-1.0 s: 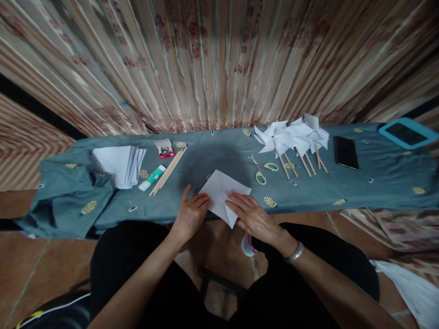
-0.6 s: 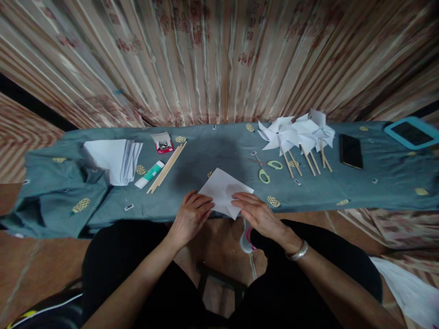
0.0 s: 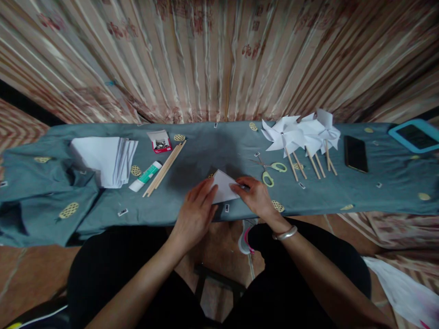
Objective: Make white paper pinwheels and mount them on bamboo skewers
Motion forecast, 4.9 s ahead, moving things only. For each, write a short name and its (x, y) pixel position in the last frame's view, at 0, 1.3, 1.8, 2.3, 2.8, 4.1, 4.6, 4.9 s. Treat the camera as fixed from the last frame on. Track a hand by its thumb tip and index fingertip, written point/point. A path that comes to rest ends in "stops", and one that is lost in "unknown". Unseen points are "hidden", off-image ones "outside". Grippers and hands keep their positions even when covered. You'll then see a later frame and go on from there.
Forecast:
white square paper sheet: (223, 189) (219, 188) (220, 188) (222, 188) (223, 191) (207, 196) (208, 198) (214, 187)
right hand: (233, 185)/(233, 187) (234, 182)/(234, 184) (232, 185)/(234, 178) (239, 192)/(246, 176) (256, 192)/(250, 180) (233, 207)/(226, 207) (232, 211)/(227, 213) (234, 206)/(229, 205)

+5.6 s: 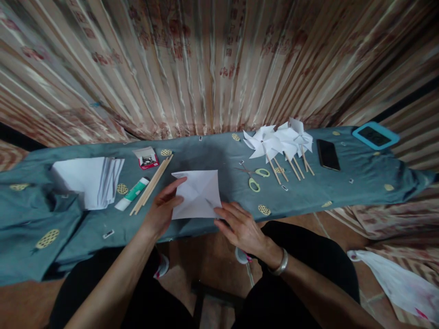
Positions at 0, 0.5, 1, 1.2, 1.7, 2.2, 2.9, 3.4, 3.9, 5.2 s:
white square paper sheet: (197, 195) (186, 195) (178, 198) (180, 195) (190, 193) (188, 174) (162, 170) (165, 162) (173, 163) (171, 163)
green-handled scissors: (252, 175) (253, 175) (246, 185) (237, 180) (220, 178) (223, 170) (209, 191) (194, 215) stops
left hand: (185, 198)/(186, 179) (178, 195)/(171, 174) (174, 193)/(166, 177) (177, 194)/(168, 176) (181, 196)/(167, 170) (171, 192)/(172, 183) (171, 180)/(162, 168) (171, 173)/(167, 168) (176, 175)/(169, 167) (176, 175)/(168, 170)
right hand: (217, 223)/(211, 213) (251, 182)/(252, 170) (252, 189)/(250, 182) (238, 188)/(238, 178) (209, 188)/(219, 169) (211, 175)/(220, 173) (198, 198)/(200, 191) (185, 223)/(184, 221) (186, 218)/(186, 219) (184, 222)/(186, 219)

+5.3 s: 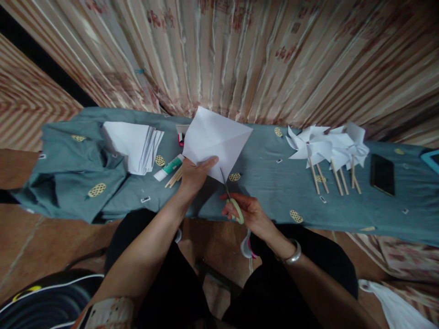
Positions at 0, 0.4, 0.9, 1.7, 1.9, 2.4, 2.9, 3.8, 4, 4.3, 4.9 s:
white square paper sheet: (216, 143) (215, 143) (218, 146) (219, 148) (220, 149) (221, 151) (223, 151) (229, 155) stops
green-handled scissors: (230, 199) (231, 199) (231, 198) (233, 198) (234, 197) (234, 196) (235, 196) (238, 194) stops
left hand: (219, 157)/(211, 149) (218, 157)/(212, 151) (221, 159)/(214, 151) (219, 162)/(213, 153) (221, 163)/(215, 155) (222, 165)/(218, 155) (223, 166)/(218, 155) (228, 171)/(223, 159) stops
right hand: (224, 206)/(219, 202) (223, 207)/(219, 200) (224, 207)/(221, 202) (225, 207)/(222, 201) (226, 207)/(224, 201) (226, 205)/(225, 200) (226, 206)/(227, 201) stops

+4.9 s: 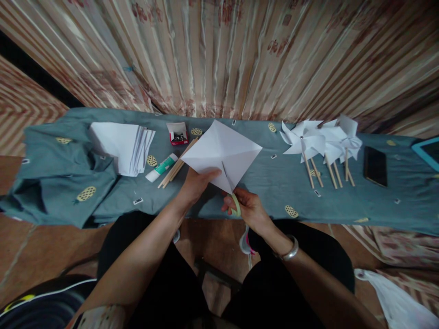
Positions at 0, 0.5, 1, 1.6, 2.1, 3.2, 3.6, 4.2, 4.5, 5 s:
white square paper sheet: (221, 155) (202, 143) (233, 177) (224, 160) (196, 143) (205, 148) stops
green-handled scissors: (232, 192) (258, 198) (266, 167) (258, 166) (236, 201) (232, 201) stops
left hand: (220, 170)/(216, 160) (200, 156)/(191, 142) (225, 179)/(224, 174) (218, 166)/(216, 159) (184, 149)/(186, 146) (193, 155)/(195, 148) (193, 156)/(196, 148) (194, 155)/(197, 150) (192, 155)/(195, 148) (192, 154)/(193, 146)
right hand: (223, 200)/(224, 201) (251, 206)/(249, 201) (251, 175)/(257, 169) (242, 170)/(248, 168) (231, 206)/(224, 201) (227, 209)/(222, 206) unknown

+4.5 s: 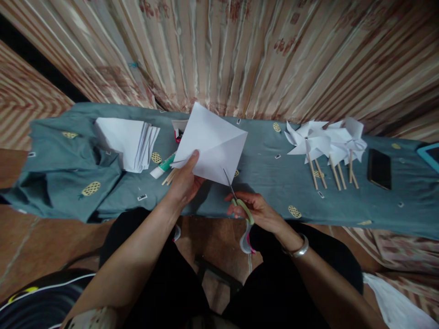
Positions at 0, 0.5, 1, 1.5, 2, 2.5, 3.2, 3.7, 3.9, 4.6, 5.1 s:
white square paper sheet: (210, 145) (210, 145) (214, 149) (214, 149) (219, 153) (221, 155) (223, 157) (223, 157) (223, 157) (213, 150) (235, 188)
green-handled scissors: (237, 199) (236, 199) (236, 198) (236, 197) (238, 196) (238, 195) (238, 195) (238, 195) (238, 195) (240, 196) (279, 173)
left hand: (197, 153)/(200, 145) (197, 151)/(199, 144) (202, 154)/(202, 145) (202, 154)/(202, 146) (207, 158)/(207, 149) (209, 159)/(210, 153) (210, 161)/(212, 155) (211, 161)/(211, 153) (211, 161)/(210, 154) (201, 155)/(201, 147) (226, 180)/(222, 175)
right hand: (231, 209)/(225, 205) (230, 211)/(225, 204) (230, 209)/(226, 203) (230, 208)/(226, 202) (230, 208)/(227, 202) (230, 207)/(228, 204) (230, 205)/(226, 194) (228, 205)/(225, 194) (229, 205)/(226, 195) (239, 209)/(233, 197) (265, 187)/(266, 170)

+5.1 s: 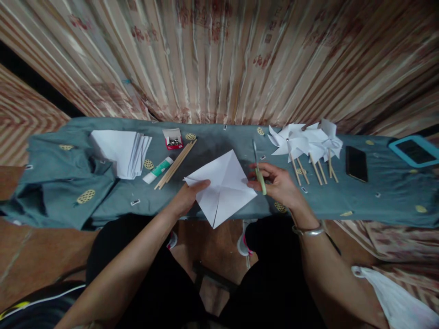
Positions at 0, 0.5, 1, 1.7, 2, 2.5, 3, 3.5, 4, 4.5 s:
white square paper sheet: (221, 187) (228, 162) (198, 159) (196, 142) (198, 145) (198, 147) (197, 147) (195, 146) (195, 147) (203, 150)
green-handled scissors: (259, 171) (262, 164) (235, 180) (222, 200) stops
left hand: (212, 181)/(210, 177) (202, 181)/(214, 174) (208, 170)/(197, 160) (208, 155)/(201, 156) (209, 158)/(203, 155) (209, 161)/(199, 152) (208, 160)/(199, 152) (206, 160)/(197, 153) (205, 164)/(195, 156) (210, 168)/(202, 160)
right hand: (247, 185)/(248, 169) (245, 173)/(249, 163) (222, 187)/(223, 181) (214, 205)/(210, 205) (214, 204)/(211, 204) (213, 204)/(209, 205) (212, 209)/(211, 204) stops

